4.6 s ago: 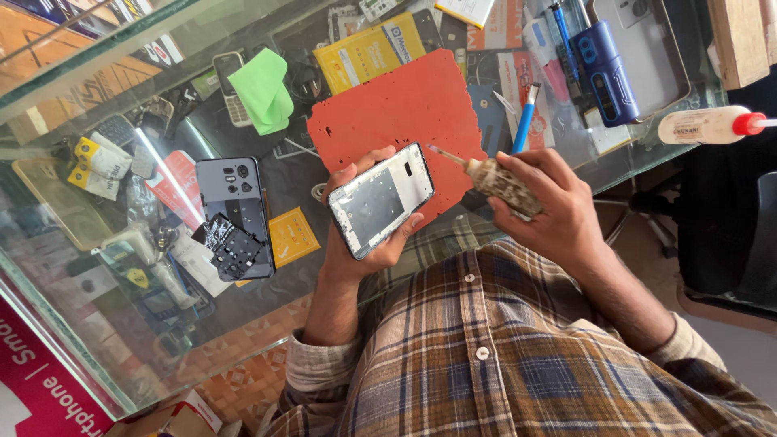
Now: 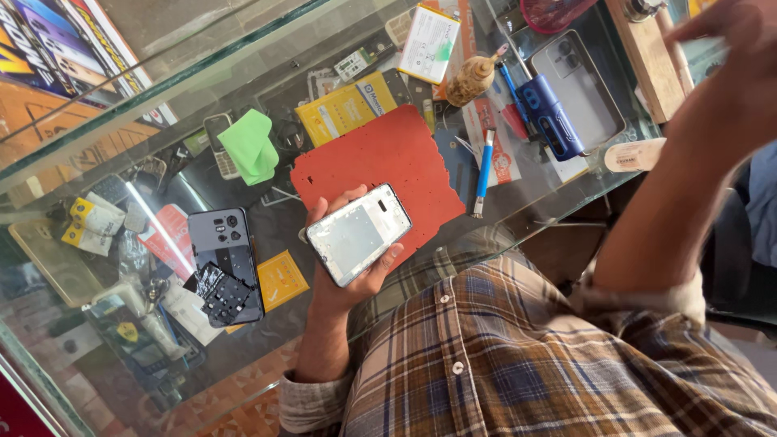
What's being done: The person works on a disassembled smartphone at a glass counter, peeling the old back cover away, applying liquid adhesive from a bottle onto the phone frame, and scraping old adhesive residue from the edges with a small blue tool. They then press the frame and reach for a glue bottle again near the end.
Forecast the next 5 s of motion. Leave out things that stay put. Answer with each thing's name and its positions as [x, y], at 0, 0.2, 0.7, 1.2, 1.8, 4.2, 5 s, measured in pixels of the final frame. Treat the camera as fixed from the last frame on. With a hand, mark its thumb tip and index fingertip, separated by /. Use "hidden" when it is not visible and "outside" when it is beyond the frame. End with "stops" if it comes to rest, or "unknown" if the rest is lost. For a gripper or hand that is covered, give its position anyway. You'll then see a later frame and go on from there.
blue scraper tool: [484, 172] [484, 172] [484, 172] [484, 172] [484, 172] [484, 172] [437, 212]
thin metal blade: hidden [444, 175] [432, 220] [427, 226] [424, 224] [471, 145] [471, 145]
left hand: [397, 248]/[325, 197] [399, 246]/[335, 191] [408, 247]/[322, 190] [415, 247]/[334, 190] [411, 246]/[351, 193] [401, 244]/[350, 208] [408, 243]/[354, 205]
right hand: [642, 62]/[665, 73] [489, 183]/[505, 177] [456, 237]/[448, 217] [461, 251]/[440, 228] [458, 255]/[437, 226] [618, 30]/[618, 30] [457, 227]/[436, 197]

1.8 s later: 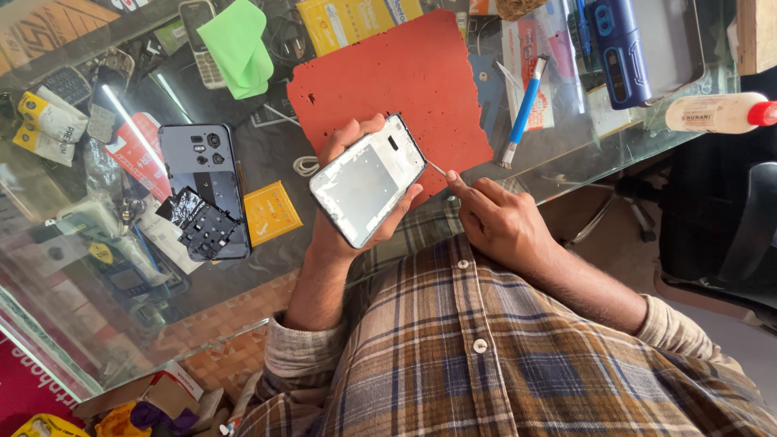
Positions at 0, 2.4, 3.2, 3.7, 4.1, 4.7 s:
blue scraper tool: [524, 112] [524, 112] [463, 158] [454, 173] [454, 171] [449, 167]
thin metal blade: [438, 169] [510, 77] stops
left hand: [418, 191]/[357, 123] [407, 188]/[353, 140] [416, 187]/[359, 136] [418, 186]/[364, 139] [420, 187]/[368, 141] [418, 185]/[359, 136]
right hand: [466, 205]/[449, 171] outside [473, 175]/[455, 138] [470, 198]/[442, 155] [464, 199]/[434, 150] [458, 197]/[432, 144]

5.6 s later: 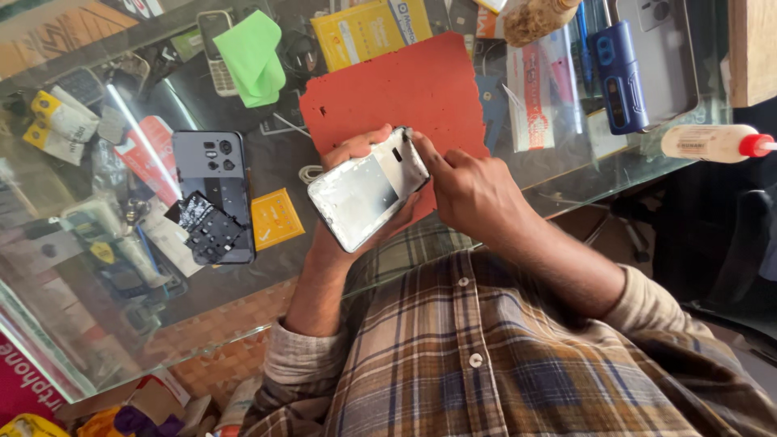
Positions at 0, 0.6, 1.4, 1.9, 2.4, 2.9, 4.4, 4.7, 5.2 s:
disassembled smartphone frame: [368, 191] [367, 189] [369, 192] [363, 187] [352, 182] [390, 227] [368, 161] stops
blue scraper tool: hidden hidden hidden hidden [469, 127] [465, 163] [468, 168] [552, 108] [531, 83]
left hand: [420, 196]/[369, 147] [423, 200]/[365, 148] [425, 201]/[368, 150] [414, 195]/[363, 145] [403, 196]/[350, 141] [429, 242]/[399, 188] [360, 132]/[348, 120] [362, 128]/[350, 120] [360, 125]/[343, 88]
right hand: [451, 191]/[426, 138] [446, 188]/[423, 134] [443, 192]/[423, 137] [439, 182]/[420, 130] [466, 144]/[456, 116] [439, 169]/[448, 162] [455, 168]/[457, 170] [538, 105]/[557, 109] [511, 96]/[519, 96]

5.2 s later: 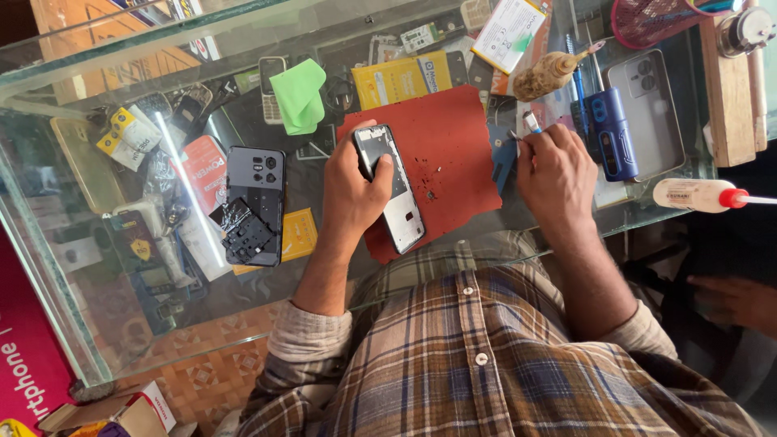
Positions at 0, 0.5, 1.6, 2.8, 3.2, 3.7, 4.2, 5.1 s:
blue scraper tool: [538, 134] [543, 132] [548, 151] stops
right hand: [519, 144]/[527, 144] [505, 163]/[519, 160] [421, 153]/[426, 144] [427, 178]/[427, 171] [434, 202]/[437, 197] [449, 229]/[449, 225] [438, 194]/[440, 190] [434, 192]/[437, 188]

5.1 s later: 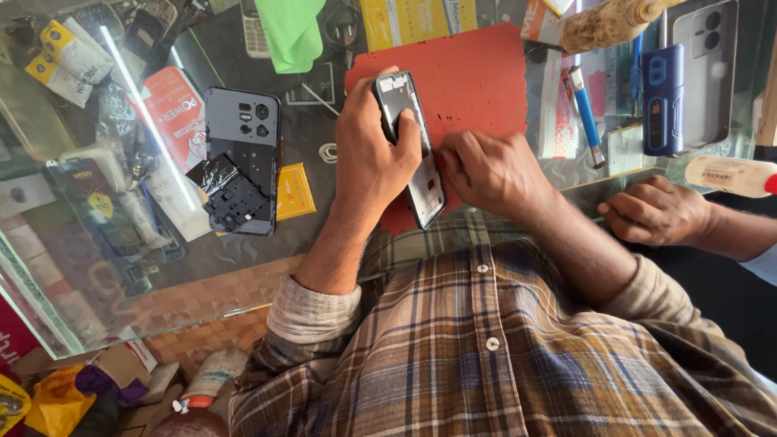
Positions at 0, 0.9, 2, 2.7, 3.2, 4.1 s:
right hand: [445, 154]/[449, 150] [441, 133]/[445, 128] [447, 191]/[450, 185] [423, 97]/[432, 89] [409, 77]/[417, 68] [421, 108]/[428, 98]

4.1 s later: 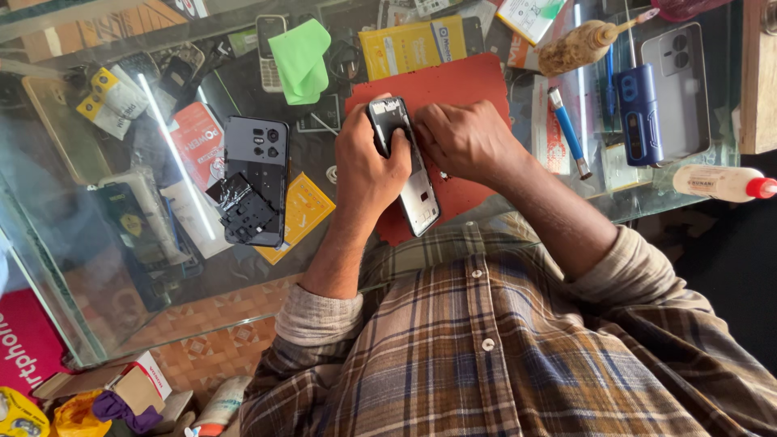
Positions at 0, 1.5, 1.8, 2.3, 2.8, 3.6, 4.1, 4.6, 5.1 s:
disassembled smartphone frame: [404, 166] [400, 154] [399, 156] [386, 158] [382, 159] [407, 165] stops
white squeeze bottle with red cap: [721, 183] [721, 183] [721, 183] [721, 183] [703, 177] [486, 150] [487, 149] [509, 196] [502, 202]
left hand: [397, 131]/[391, 100] [398, 123]/[389, 90] [391, 116]/[384, 107] [378, 116]/[367, 101] [373, 115]/[364, 100] [401, 124]/[396, 101] stops
right hand: [419, 130]/[424, 120] [495, 155]/[494, 147] [478, 163]/[472, 146] [567, 155]/[589, 152] [664, 168]/[717, 161] [465, 160]/[486, 121] [470, 157]/[490, 120] [491, 200]/[511, 168] [488, 207]/[504, 174]

